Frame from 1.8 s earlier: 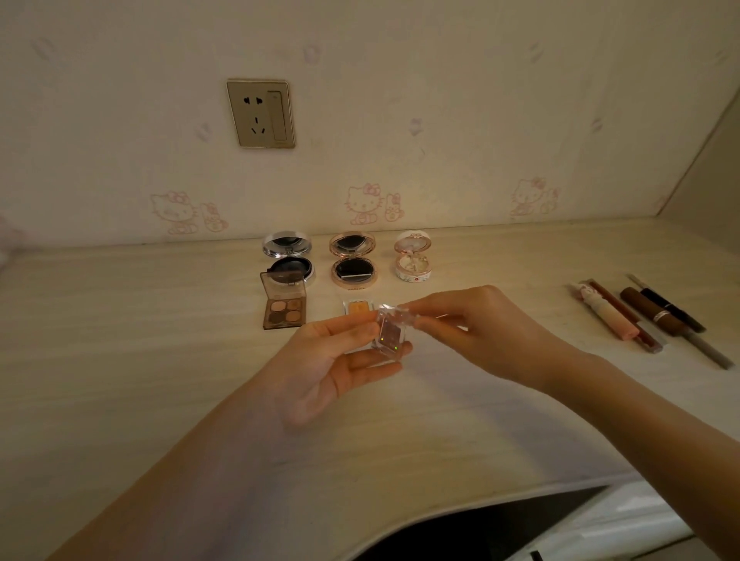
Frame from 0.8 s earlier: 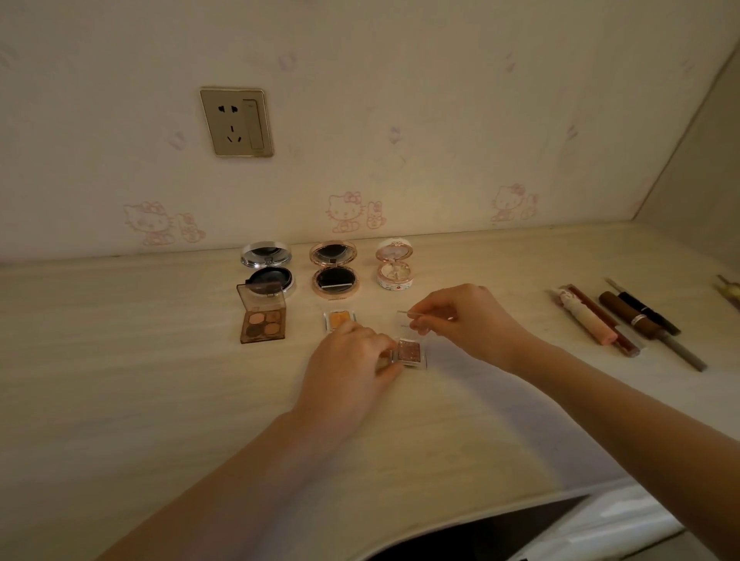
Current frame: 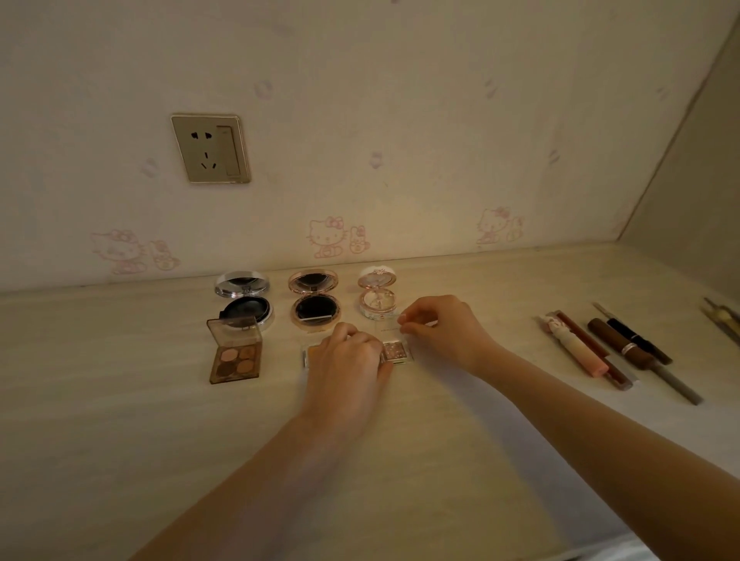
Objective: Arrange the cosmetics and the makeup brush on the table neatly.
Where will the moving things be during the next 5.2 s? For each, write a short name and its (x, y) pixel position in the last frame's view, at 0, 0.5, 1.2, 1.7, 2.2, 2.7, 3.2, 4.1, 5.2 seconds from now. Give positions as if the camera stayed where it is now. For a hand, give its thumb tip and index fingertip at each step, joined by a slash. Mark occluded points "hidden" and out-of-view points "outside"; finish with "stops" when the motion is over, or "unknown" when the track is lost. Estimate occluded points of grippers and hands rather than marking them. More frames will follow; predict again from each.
brown and rose-gold lipstick: (636, 355) (636, 355) (636, 355) (636, 355) (639, 353) (644, 321) (529, 342) (315, 335) (313, 397)
brown lipstick cap: (607, 334) (607, 334) (607, 334) (607, 334) (621, 338) (603, 300) (487, 341) (328, 377) (350, 383)
left hand: (394, 352)/(387, 346) (390, 353)/(387, 343) (510, 371)/(518, 352) (596, 320)/(592, 310) (604, 321)/(612, 311) (597, 304)/(606, 285) (496, 345)/(491, 334) (325, 346)/(322, 321) (348, 398)/(343, 399)
right hand: (407, 327)/(400, 325) (415, 324)/(405, 317) (571, 364)/(558, 356) (649, 357)/(643, 340) (644, 362)/(644, 354) (643, 333)/(635, 315) (530, 347)/(517, 323) (359, 392)/(345, 386) (360, 382)/(349, 375)

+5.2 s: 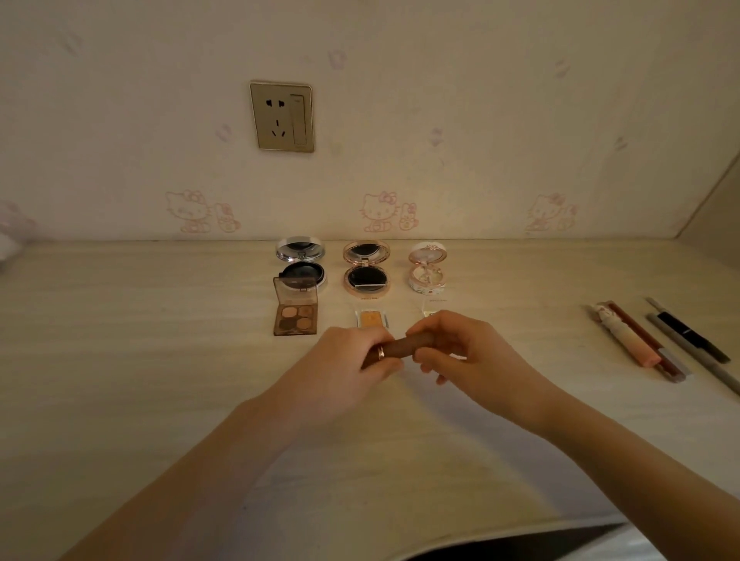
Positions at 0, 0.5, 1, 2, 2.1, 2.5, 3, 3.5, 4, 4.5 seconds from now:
brown and rose-gold lipstick: (375, 354) (376, 366) (383, 371) (453, 325) (482, 323) (504, 283) (476, 259) (469, 260) stops
brown lipstick cap: (407, 346) (409, 356) (416, 361) (528, 322) (544, 320) (554, 299) (501, 272) (483, 264) stops
left hand: (405, 359)/(401, 359) (412, 368)/(394, 375) (415, 375)/(403, 374) (465, 331)/(454, 331) (487, 329)/(481, 332) (516, 277)/(516, 267) (484, 260)/(477, 247) (472, 266)/(471, 249) (473, 261)/(469, 242) (537, 250)/(534, 238)
right hand: (417, 346)/(407, 338) (411, 357)/(395, 353) (417, 367)/(402, 360) (530, 328)/(519, 312) (548, 323)/(537, 310) (552, 297)/(545, 280) (496, 276)/(500, 263) (477, 276)/(481, 268) (490, 274)/(493, 256) (589, 302)/(581, 289)

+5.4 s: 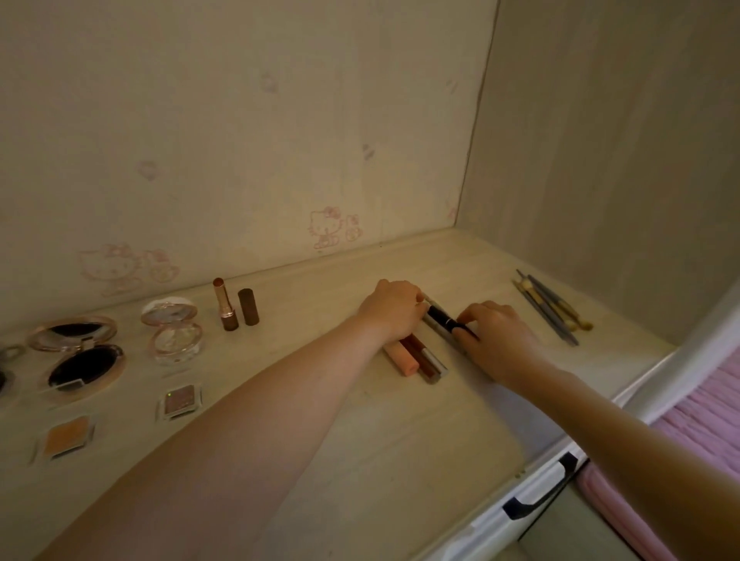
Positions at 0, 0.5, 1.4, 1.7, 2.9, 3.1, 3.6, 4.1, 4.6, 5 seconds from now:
small black lipstick: (437, 315) (440, 311) (264, 347) (182, 388) (84, 511) (32, 545) outside (71, 465) (203, 344) (238, 341)
black lipstick cap: (453, 327) (455, 322) (286, 370) (191, 424) (92, 510) (59, 534) (83, 478) (171, 428) (259, 355) (266, 338)
left hand: (426, 299)/(420, 302) (429, 298)/(429, 300) (276, 358)/(276, 350) (191, 399)/(201, 380) (104, 509)/(97, 511) (86, 535)/(66, 538) (20, 498)/(33, 512) (105, 464)/(97, 455) (220, 348)/(214, 336) (248, 339)/(246, 329)
right hand: (457, 324)/(458, 320) (454, 318)/(456, 310) (289, 379)/(300, 343) (197, 432)/(205, 379) (110, 493)/(105, 510) (93, 505)/(89, 518) (115, 454)/(93, 455) (187, 413)/(163, 389) (259, 359)/(259, 347) (265, 341)/(269, 329)

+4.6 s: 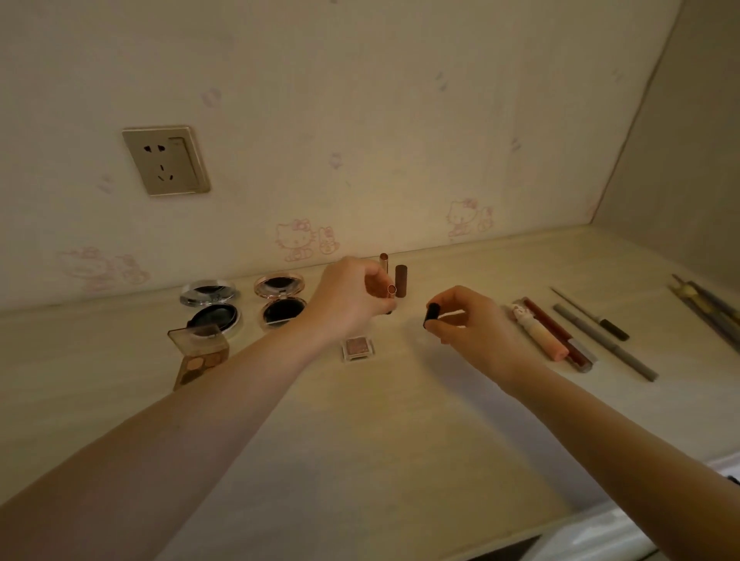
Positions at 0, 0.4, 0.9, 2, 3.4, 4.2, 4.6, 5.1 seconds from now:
black lipstick cap: (431, 315) (421, 305) (410, 295) hidden (411, 295) stops
peach lip gloss with white bunny cap: (539, 332) (539, 332) (539, 332) (539, 332) (529, 319) (416, 316) (347, 338) (327, 367)
left hand: (397, 305)/(395, 295) (406, 304)/(405, 295) (395, 295)/(396, 286) (459, 293)/(455, 277) (505, 287)/(494, 280) (428, 328)/(405, 280) (353, 349)/(354, 323) (327, 393)/(317, 359)
right hand: (425, 320)/(427, 309) (417, 308)/(421, 298) (405, 300)/(413, 294) (526, 319)/(521, 313) (539, 352)/(541, 328) (431, 374)/(437, 364) (368, 352)/(369, 343) (329, 356)/(335, 350)

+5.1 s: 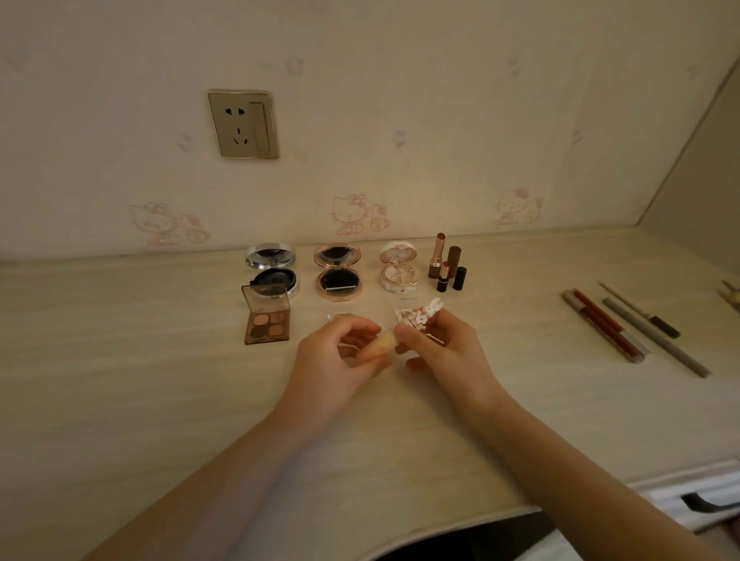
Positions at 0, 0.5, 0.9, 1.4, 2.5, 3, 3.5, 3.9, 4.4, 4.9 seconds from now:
peach lip gloss with white bunny cap: (397, 333) (397, 338) (398, 342) (398, 340) (398, 339) (401, 335) (404, 333) (407, 331) (439, 339) (473, 349)
left hand: (392, 358)/(384, 326) (386, 355)/(384, 331) (385, 357)/(385, 336) (380, 348)/(382, 329) (379, 349)/(380, 327) (382, 345)/(383, 328) (376, 340)/(383, 334) (383, 345)/(385, 332) (421, 383)/(429, 348) (494, 408)/(496, 376)
right hand: (396, 324)/(399, 320) (400, 334)/(397, 333) (397, 337)/(406, 324) (400, 337)/(409, 317) (403, 343)/(417, 306) (420, 327)/(422, 306) (429, 323)/(425, 309) (437, 315)/(438, 296) (452, 312)/(447, 305) (465, 326)/(459, 318)

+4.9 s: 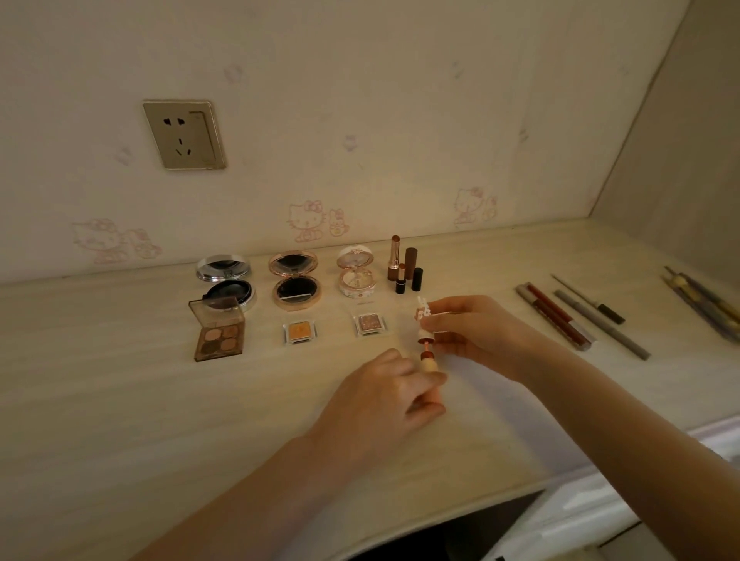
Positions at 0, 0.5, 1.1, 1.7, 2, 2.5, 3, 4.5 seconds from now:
peach lip gloss with white bunny cap: (427, 348) (416, 328) (415, 328) (420, 324) stops
slim red lip gloss with silver cap: (552, 318) (552, 318) (552, 318) (552, 318) (552, 318) (552, 318) (559, 311) (400, 287)
left hand: (446, 406)/(449, 374) (449, 369)/(446, 349) (444, 362)/(446, 341) (449, 358)/(445, 328) (476, 325)/(482, 307) (520, 296)/(517, 282) (525, 296)/(525, 279) (379, 251)/(384, 252)
right hand: (419, 326)/(414, 318) (403, 314)/(404, 310) (400, 315)/(404, 317) (442, 306)/(439, 295) (510, 322)/(504, 310) (588, 330)/(581, 315) (575, 335)/(577, 317) (427, 340)/(429, 323)

